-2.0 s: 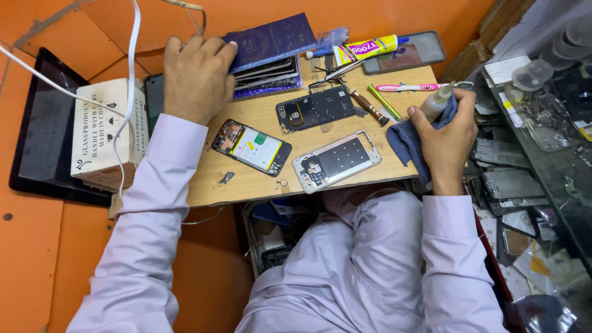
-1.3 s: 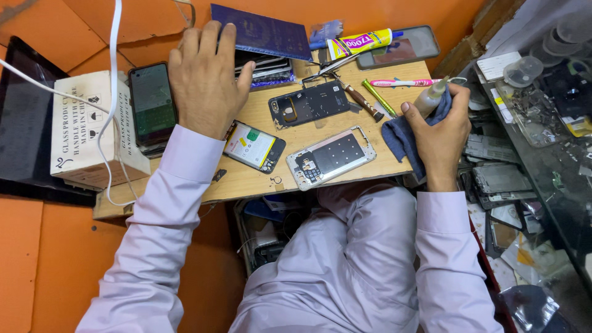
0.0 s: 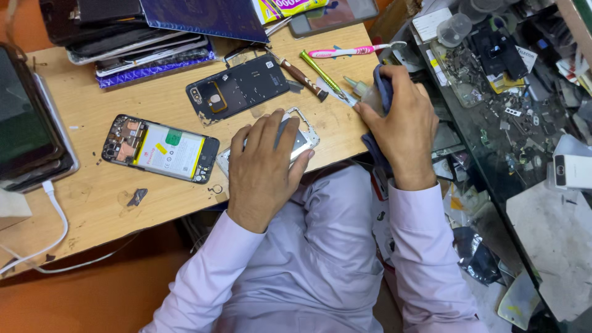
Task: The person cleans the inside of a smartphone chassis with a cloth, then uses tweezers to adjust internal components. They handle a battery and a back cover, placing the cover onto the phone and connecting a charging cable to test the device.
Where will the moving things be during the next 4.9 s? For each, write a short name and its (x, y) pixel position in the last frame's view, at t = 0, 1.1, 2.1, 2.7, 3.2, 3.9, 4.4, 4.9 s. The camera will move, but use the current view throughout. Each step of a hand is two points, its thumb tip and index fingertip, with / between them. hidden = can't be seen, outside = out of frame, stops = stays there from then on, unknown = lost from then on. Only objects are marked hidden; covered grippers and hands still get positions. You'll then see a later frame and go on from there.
blue-gray cleaning cloth: (379, 116) (418, 145) (319, 142) (331, 146) (333, 145) (333, 171) (330, 159) (332, 149)
translucent squeeze bottle: (367, 94) (369, 57) stops
right hand: (359, 108)/(387, 75) (471, 134)/(477, 130) (332, 150)/(330, 136) (330, 169)/(319, 146) (331, 170)/(324, 145) (335, 134)/(321, 116) (329, 133)/(337, 126) (326, 128)/(333, 124)

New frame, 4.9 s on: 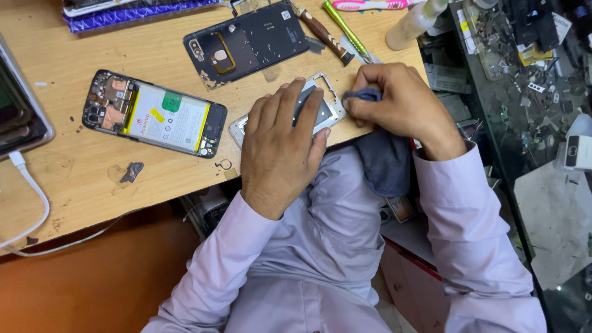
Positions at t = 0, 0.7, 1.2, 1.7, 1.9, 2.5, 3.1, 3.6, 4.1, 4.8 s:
blue-gray cleaning cloth: (381, 151) (384, 175) (492, 33) outside outside outside hidden hidden hidden hidden
silver phone chassis frame: (288, 113) (290, 121) (294, 126) (296, 129) (293, 129) (291, 124) (287, 123) stops
metal tweezers: hidden hidden outside outside outside outside (385, 157) (367, 151) stops
left hand: (326, 136)/(316, 94) (326, 140)/(317, 97) (328, 145)/(320, 104) (331, 146)/(323, 105) (331, 145)/(322, 104) (327, 142)/(317, 101) (320, 143)/(315, 101) (321, 144)/(315, 102) (320, 143)/(315, 102) (319, 140)/(312, 97)
right hand: (347, 108)/(356, 104) (368, 126)/(374, 117) outside outside outside (371, 8)/outside (356, 136)/(376, 136) (347, 130)/(358, 130) (346, 125)/(358, 129) (348, 118)/(359, 123)

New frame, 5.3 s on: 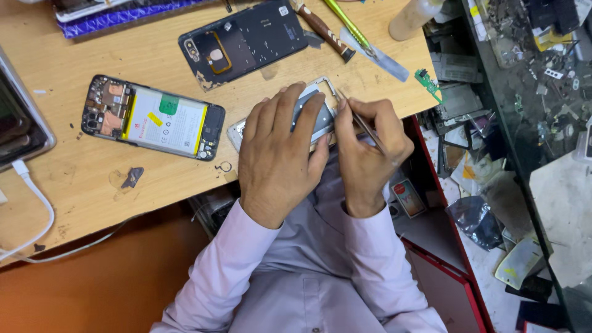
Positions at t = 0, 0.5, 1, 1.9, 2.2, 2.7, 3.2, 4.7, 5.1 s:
silver phone chassis frame: (287, 118) (284, 119) (286, 124) (285, 144) (281, 142) (281, 142) (281, 142) (282, 134) (283, 132)
metal tweezers: (367, 129) (364, 122) (363, 111) (347, 86) (339, 90) (354, 83) (357, 79) outside outside
left hand: (325, 143)/(317, 98) (323, 141)/(315, 97) (323, 146)/(317, 99) (312, 167)/(318, 143) stops
right hand: (345, 110)/(357, 115) (340, 96)/(351, 103) (336, 86)/(347, 93) (318, 101)/(329, 95) (308, 99)/(321, 95) (311, 99)/(325, 96) (321, 85)/(333, 74) unknown

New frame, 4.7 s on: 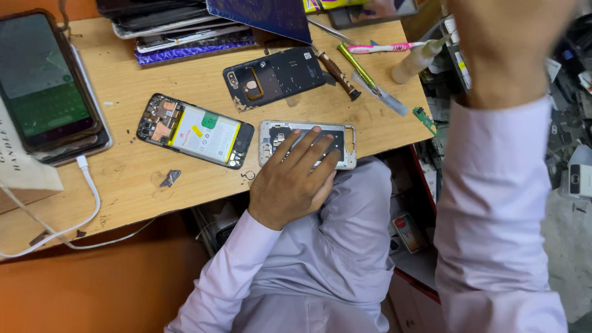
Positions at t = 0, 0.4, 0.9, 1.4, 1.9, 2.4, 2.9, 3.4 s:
blue-gray cleaning cloth: hidden (412, 188) (372, 163) (367, 154) (359, 149) (358, 156) (362, 165) (389, 172)
left hand: (329, 174)/(334, 152) (332, 171)/(335, 151) (323, 178)/(335, 156) (321, 175)/(332, 157) (327, 172)/(334, 155) (324, 170)/(331, 152) (323, 172)/(328, 134) (300, 164)/(317, 132)

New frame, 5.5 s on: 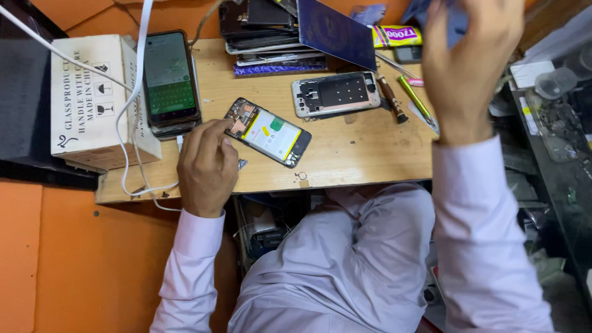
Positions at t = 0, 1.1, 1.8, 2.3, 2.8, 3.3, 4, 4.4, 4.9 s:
blue-gray cleaning cloth: (439, 19) (473, 40) stops
opened phone with exposed battery: (267, 132) (320, 163) (345, 179) (345, 177) (343, 178) (349, 177) (391, 178) (379, 163) (389, 143)
left hand: (224, 139)/(227, 119) (256, 156)/(253, 128) (331, 182)/(324, 156) (329, 175)/(325, 169) (332, 163)/(325, 166) (334, 162)/(329, 166) (370, 177)/(364, 164) (384, 156)/(369, 151) (412, 140)/(398, 126)
right hand: (402, 39)/(401, 23) (350, 181)/(343, 159) (370, 185)/(369, 168) (365, 178)/(363, 164) (369, 178)/(367, 163) (368, 177)/(371, 165) (407, 210)/(417, 197) (355, 195)/(367, 182) (446, 170)/(452, 166)

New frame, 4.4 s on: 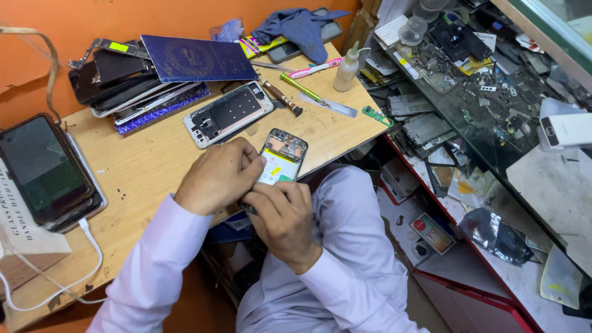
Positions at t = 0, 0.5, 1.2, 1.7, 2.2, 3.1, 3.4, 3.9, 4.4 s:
opened phone with exposed battery: (275, 168) (272, 142) (278, 145) (280, 145) (279, 146) (281, 130) (293, 159) (261, 147) (265, 147)
left hand: (262, 162)/(251, 164) (272, 138)/(258, 132) (278, 142)/(269, 139) (279, 147)/(267, 137) (281, 147)/(272, 135) (257, 123)/(268, 118) (228, 94)/(242, 107) (235, 94)/(234, 106) (194, 72)/(208, 99)
right hand: (247, 211)/(245, 195) (313, 148)/(316, 142) (300, 143)/(306, 136) (302, 143)/(308, 137) (301, 140)/(306, 136) (296, 138)/(299, 111) (305, 146)/(287, 136) (271, 140)/(260, 134) (261, 148)/(245, 147)

